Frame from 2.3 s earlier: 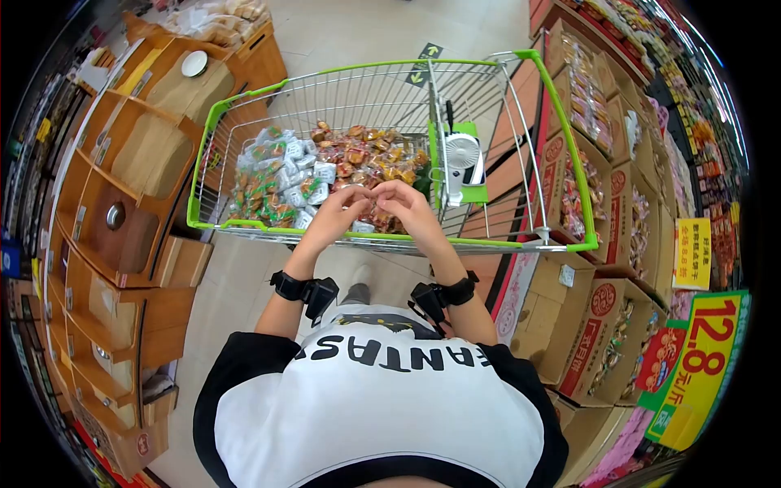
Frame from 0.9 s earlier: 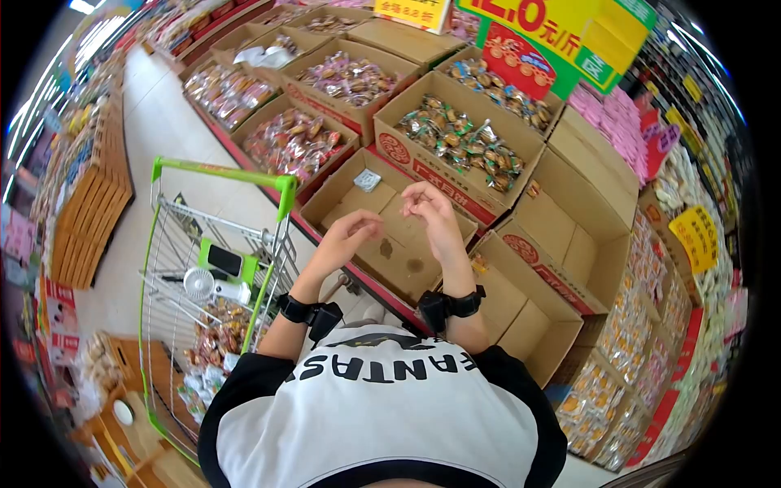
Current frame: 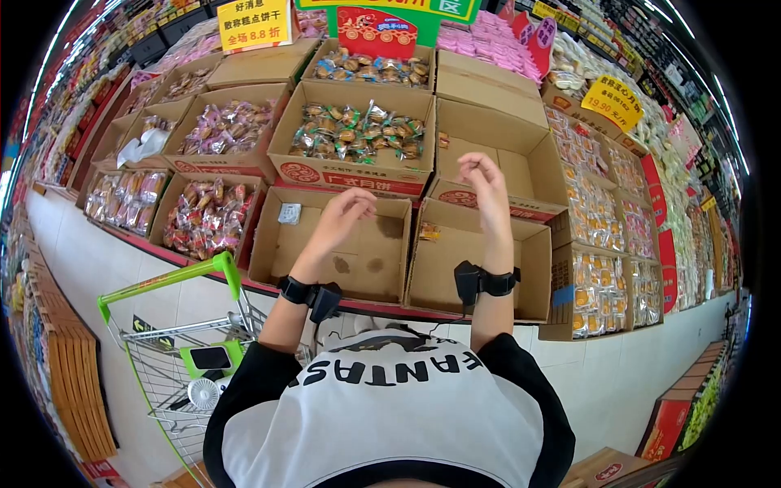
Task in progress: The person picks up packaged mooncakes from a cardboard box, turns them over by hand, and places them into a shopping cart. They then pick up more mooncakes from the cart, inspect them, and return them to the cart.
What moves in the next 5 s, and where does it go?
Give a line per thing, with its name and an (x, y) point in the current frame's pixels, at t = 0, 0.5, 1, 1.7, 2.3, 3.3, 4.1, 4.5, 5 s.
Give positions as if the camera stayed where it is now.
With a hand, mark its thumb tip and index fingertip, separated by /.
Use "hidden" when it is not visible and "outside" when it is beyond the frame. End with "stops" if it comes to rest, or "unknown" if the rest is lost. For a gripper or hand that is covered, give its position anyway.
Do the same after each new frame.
bunch of green-wrapped mooncakes: hidden hidden hidden hidden (346, 122) (404, 146) stops
left hand: (365, 199)/(373, 196) (364, 106)/(372, 108) (346, 108)/(347, 115) (336, 132)/(335, 135) (343, 116)/(353, 112) (363, 121)/(364, 125) (376, 146)/(376, 134) (367, 133)/(368, 122) (366, 125)/(372, 119)
right hand: (468, 167)/(460, 159) (492, 82)/(478, 84) (429, 105)/(424, 111) (414, 128)/(410, 131) (412, 132)/(407, 135) (400, 144)/(404, 142) (404, 146)/(408, 144) (405, 147)/(407, 142) (404, 145)/(408, 137)

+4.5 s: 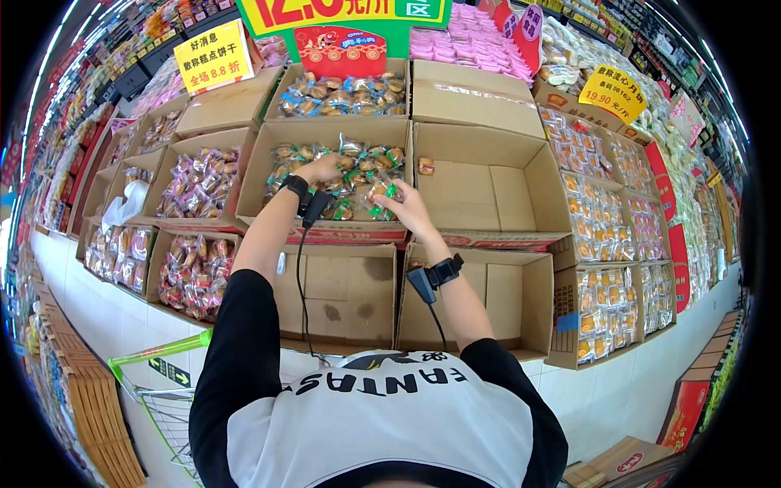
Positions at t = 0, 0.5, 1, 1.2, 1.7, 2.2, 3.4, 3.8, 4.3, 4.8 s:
bunch of green-wrapped mooncakes: (383, 193) (382, 191) (339, 207) (329, 230) (299, 267) (276, 291) (261, 402) (253, 443) outside outside
left hand: (340, 173)/(342, 158) (332, 173)/(340, 163) (295, 236)/(310, 202) (289, 264)/(296, 228) (268, 303)/(264, 267) (262, 332)/(247, 296) (270, 430)/(234, 416) (266, 465)/(233, 460) outside outside
right hand: (377, 196)/(380, 187) (376, 194)/(380, 180) (361, 213)/(362, 194) (347, 234)/(346, 205) (325, 276)/(315, 244) (287, 306)/(282, 272) (278, 424)/(242, 395) (270, 462)/(232, 450) outside outside

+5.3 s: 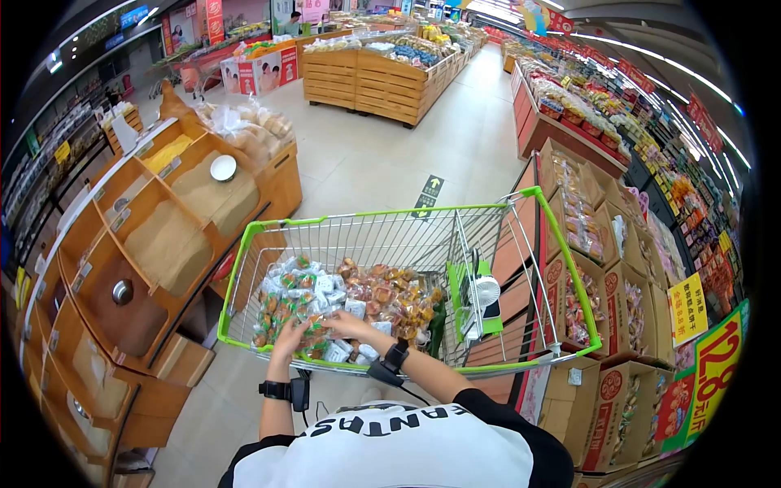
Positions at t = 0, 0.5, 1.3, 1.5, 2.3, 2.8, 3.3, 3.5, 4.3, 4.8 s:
bunch of green-wrapped mooncakes: (314, 328) (297, 313) (297, 313) (297, 313) (297, 313) hidden hidden hidden hidden hidden
left hand: (308, 320)/(307, 321) (290, 310)/(287, 299) (353, 310)/(358, 306) (392, 314)/(398, 310) (521, 365)/(525, 364) (573, 402)/(576, 401) (593, 416)/(594, 420) (602, 421)/(602, 425) (642, 425)/(639, 431) (629, 417)/(625, 418)
right hand: (320, 320)/(328, 314) (305, 306)/(307, 299) (375, 345)/(371, 338) (404, 349)/(396, 341) (525, 388)/(520, 374) (574, 417)/(575, 409) (593, 431)/(597, 424) (603, 437)/(609, 431) (646, 465)/(647, 460) (631, 454)/(628, 451)

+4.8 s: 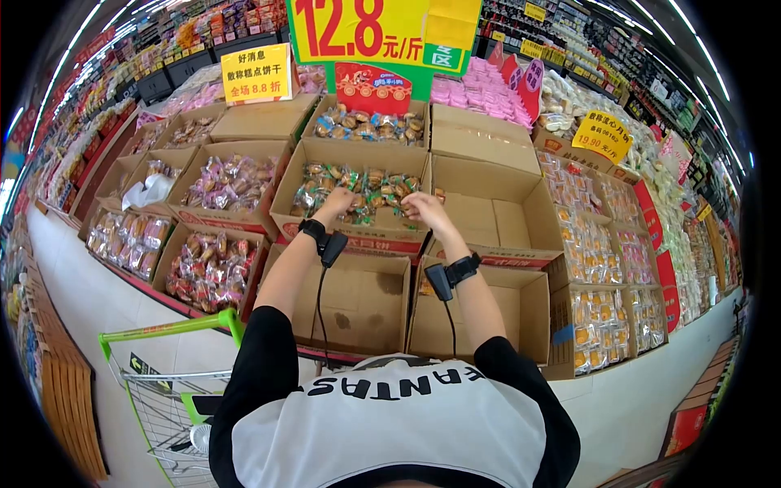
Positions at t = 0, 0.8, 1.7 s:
green-wrapped mooncake: (343, 207) (353, 208) (399, 196)
left hand: (353, 190)/(354, 196) (360, 197)/(356, 202) (379, 198)/(391, 191)
right hand: (411, 194)/(404, 199) (412, 202)/(408, 205) (401, 217)/(407, 189)

